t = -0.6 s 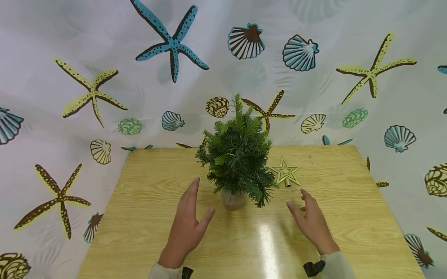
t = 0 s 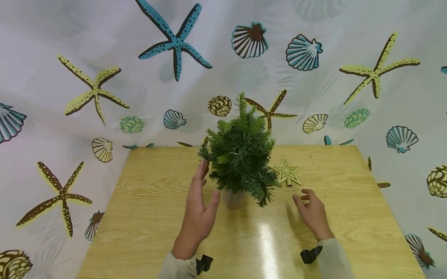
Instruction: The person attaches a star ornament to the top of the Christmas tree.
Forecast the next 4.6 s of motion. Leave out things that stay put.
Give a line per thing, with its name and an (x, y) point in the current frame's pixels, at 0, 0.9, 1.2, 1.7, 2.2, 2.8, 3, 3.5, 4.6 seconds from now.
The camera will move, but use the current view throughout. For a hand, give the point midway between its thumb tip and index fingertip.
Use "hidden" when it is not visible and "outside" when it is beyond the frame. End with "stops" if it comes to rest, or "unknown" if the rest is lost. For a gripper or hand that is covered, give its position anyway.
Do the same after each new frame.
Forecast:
gold star tree topper: (286, 171) (286, 171) (286, 171) (286, 171) (286, 171) (285, 172) (285, 172) (287, 172) (290, 161)
left hand: (201, 170) (199, 151) (202, 145) (207, 133) (216, 126) (224, 123) (226, 120) (232, 121) (230, 123)
right hand: (278, 186) (280, 181) (281, 180) (280, 177) (277, 175) (275, 176) (275, 176) (275, 178) (272, 172)

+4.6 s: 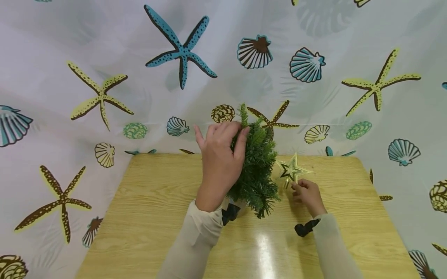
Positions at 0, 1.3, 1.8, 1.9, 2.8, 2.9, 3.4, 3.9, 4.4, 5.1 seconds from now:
gold star tree topper: (292, 170) (304, 132) (306, 113) (306, 110) (296, 79) (295, 78) (290, 72) (273, 62) (266, 66) (263, 73)
right hand: (274, 181) (284, 151) (286, 138) (285, 135) (279, 119) (278, 117) (273, 112) (258, 101) (256, 104) (255, 108)

